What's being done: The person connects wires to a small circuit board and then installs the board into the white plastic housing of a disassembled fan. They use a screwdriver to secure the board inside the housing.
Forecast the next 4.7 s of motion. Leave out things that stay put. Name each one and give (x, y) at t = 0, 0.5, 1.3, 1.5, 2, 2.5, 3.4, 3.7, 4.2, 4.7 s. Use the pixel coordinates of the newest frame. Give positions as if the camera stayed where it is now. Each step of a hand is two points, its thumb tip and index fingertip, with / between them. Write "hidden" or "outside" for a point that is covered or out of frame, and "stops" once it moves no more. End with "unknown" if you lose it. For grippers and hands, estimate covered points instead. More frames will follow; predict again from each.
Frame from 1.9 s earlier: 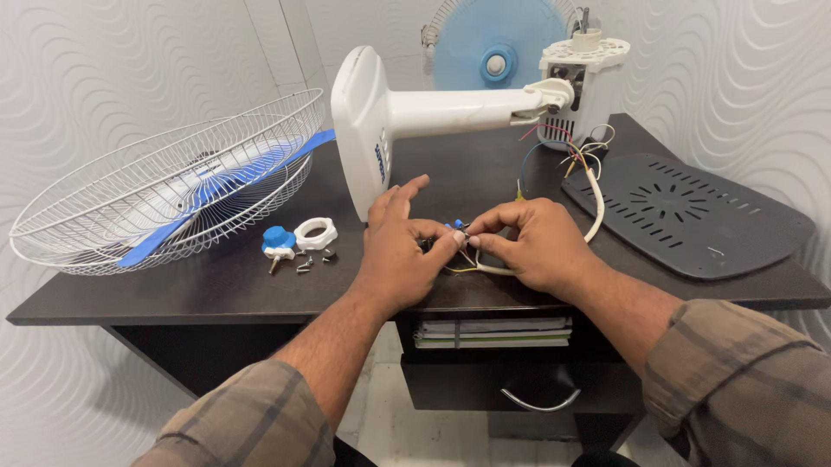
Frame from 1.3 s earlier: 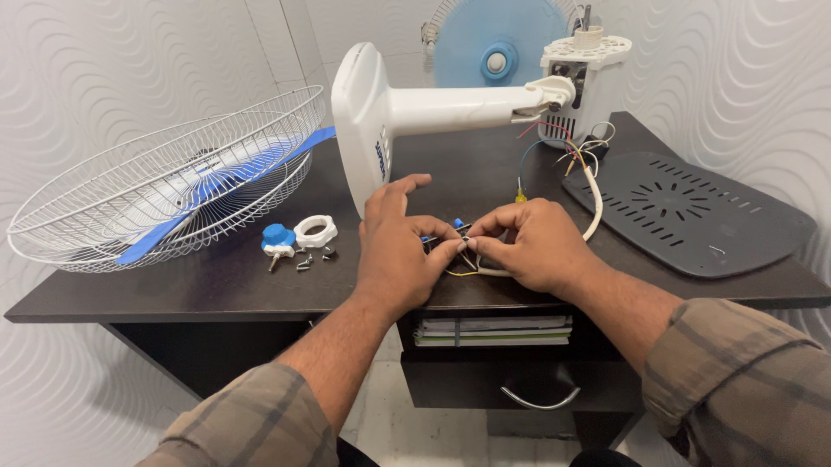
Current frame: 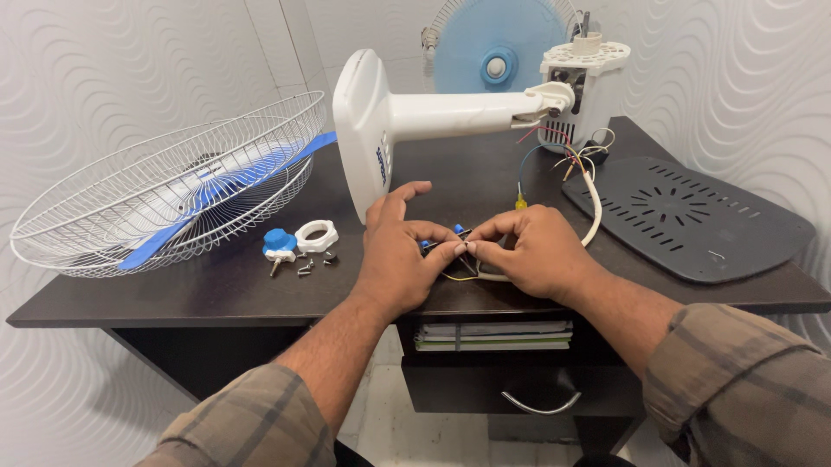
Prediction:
left hand: (463, 249)/(456, 249) (456, 237)/(434, 212) (472, 257)/(465, 241) (471, 261)/(463, 255) (471, 247)/(465, 241) (477, 257)/(474, 247) stops
right hand: (474, 249)/(472, 243) (481, 236)/(484, 233) (480, 235)/(482, 229) (480, 235)/(482, 230) (485, 226)/(477, 237) (493, 249)/(488, 244) (513, 200)/(514, 231) (494, 251)/(487, 237) (499, 245)/(499, 239) (497, 242)/(494, 219)

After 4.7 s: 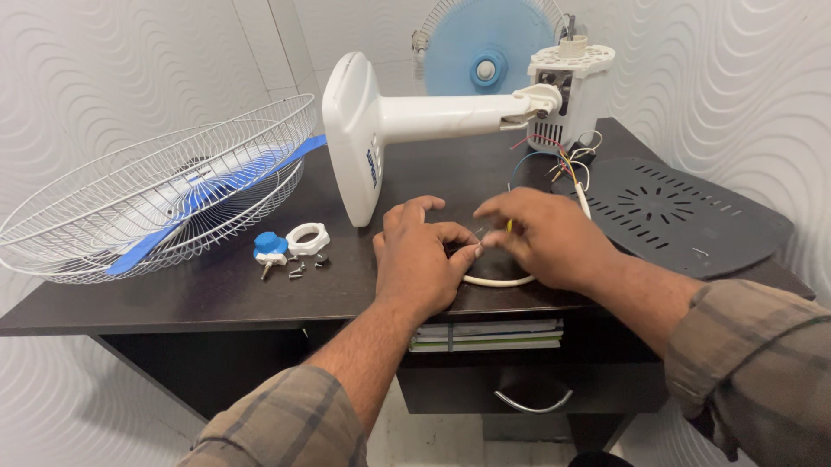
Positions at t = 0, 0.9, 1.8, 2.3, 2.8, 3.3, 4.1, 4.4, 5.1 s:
small circuit board with blue buttons: (452, 246) (453, 249) (451, 247) (453, 249) (433, 235) stops
white cable with colored wires: (500, 283) (495, 282) (500, 280) (498, 282) (581, 217) (486, 273) (491, 274) (491, 274) (501, 283)
left hand: (476, 255)/(471, 249) (479, 257)/(470, 251) (479, 251)/(470, 250) (482, 256)/(474, 252) (461, 232)/(456, 228) (463, 236)/(462, 232) (435, 258)/(425, 240) (430, 253)/(411, 213) (433, 253)/(416, 232)
right hand: (490, 239)/(487, 216) (481, 253)/(486, 242) (499, 218)/(499, 199) (488, 236)/(489, 237) (453, 260)/(472, 240) (463, 240)/(469, 241) (466, 241)/(473, 240) (466, 233)/(468, 240) (467, 234)/(467, 244)

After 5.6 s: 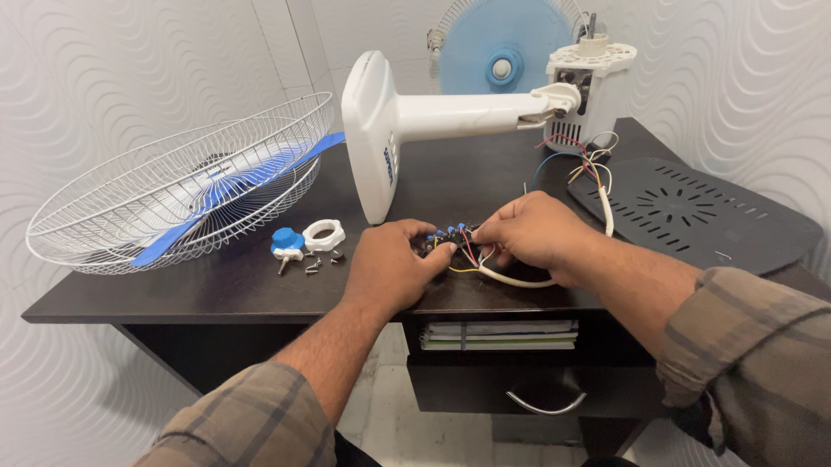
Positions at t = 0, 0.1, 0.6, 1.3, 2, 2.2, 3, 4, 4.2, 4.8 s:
left hand: (450, 250)/(433, 235) (451, 250)/(433, 235) (449, 252)/(433, 235) (450, 255)/(433, 238) (452, 256)/(435, 238) (453, 256)/(436, 237) (449, 258)/(433, 238) (449, 245)/(453, 233) (447, 240)/(456, 231) (458, 243)/(463, 226)
right hand: (479, 236)/(480, 248) (480, 237)/(481, 250) (480, 236)/(481, 249) (481, 236)/(478, 248) (479, 236)/(475, 246) (475, 236)/(475, 245) (476, 238)/(487, 229) (475, 241)/(468, 238) stops

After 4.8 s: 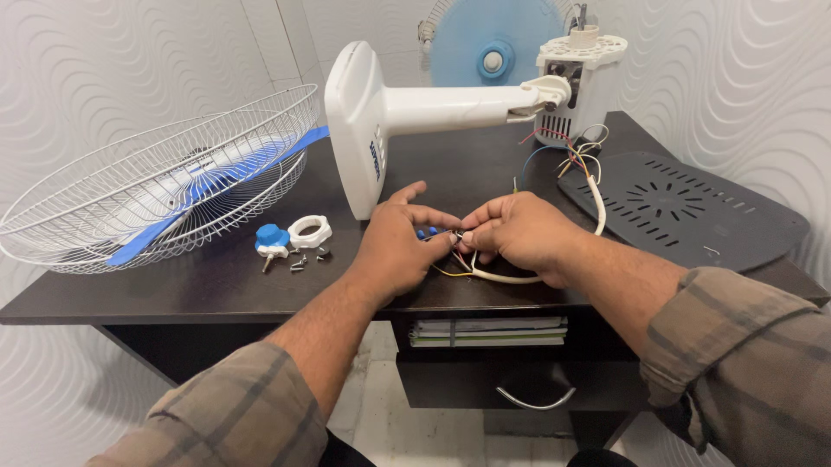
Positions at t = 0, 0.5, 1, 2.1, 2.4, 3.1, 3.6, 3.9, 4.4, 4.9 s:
white cable with colored wires: (509, 280) (510, 279) (509, 280) (517, 280) (517, 280) (514, 275) (496, 262) (499, 266) stops
left hand: (451, 242)/(456, 224) (437, 223)/(443, 222) (457, 235)/(450, 240) (419, 224)/(424, 212) (392, 221)/(398, 214) (441, 263)/(431, 239) (432, 254)/(414, 237) (433, 256)/(417, 235) (432, 255)/(414, 238) (434, 248)/(425, 209)
right hand: (468, 240)/(461, 234) (470, 240)/(463, 236) (469, 243)/(460, 237) (493, 212)/(485, 211) (547, 168)/(541, 176) (480, 246)/(496, 255) (474, 229)/(483, 231) (478, 239)/(469, 237) (475, 233)/(477, 230) (470, 238)/(470, 237)

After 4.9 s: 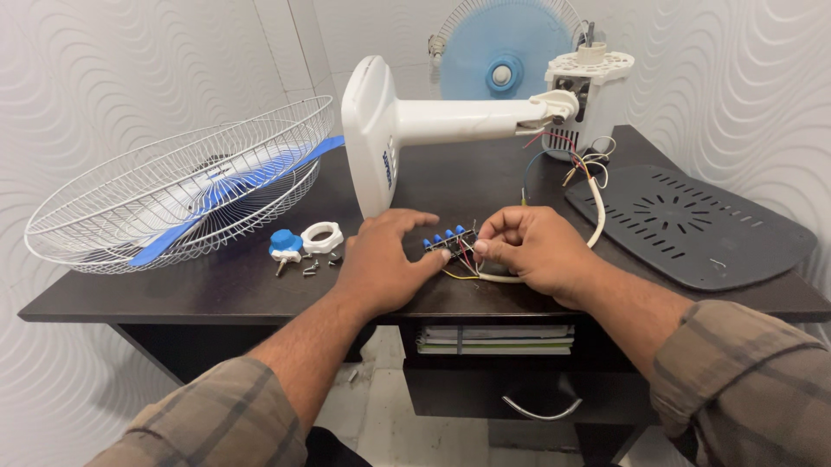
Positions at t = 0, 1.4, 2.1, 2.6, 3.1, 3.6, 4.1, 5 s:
small circuit board with blue buttons: (449, 243) (460, 243) (466, 246) (450, 247) (458, 247) (464, 245) (457, 245) (450, 241)
left hand: (443, 257)/(434, 218) (449, 218)/(444, 232) (459, 223)/(450, 233) (442, 199)/(431, 211) (457, 236)/(453, 239) (456, 219)/(451, 236) (464, 240)/(457, 242) (453, 254)/(441, 238)

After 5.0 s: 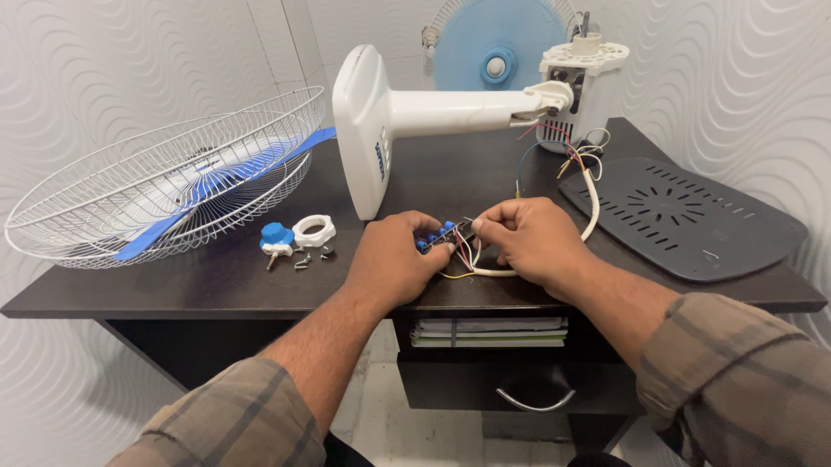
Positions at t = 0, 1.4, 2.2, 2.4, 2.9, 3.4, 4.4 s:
left hand: (448, 250)/(435, 233) (451, 252)/(441, 232) (456, 254)/(443, 233) (458, 256)/(447, 233) (454, 253)/(442, 234) (455, 248)/(452, 216) (445, 212)/(434, 223)
right hand: (476, 226)/(475, 235) (473, 232)/(476, 246) (476, 230)/(480, 245) (476, 233)/(480, 247) (474, 232)/(477, 245) (468, 239)/(463, 238) (468, 245)/(466, 250)

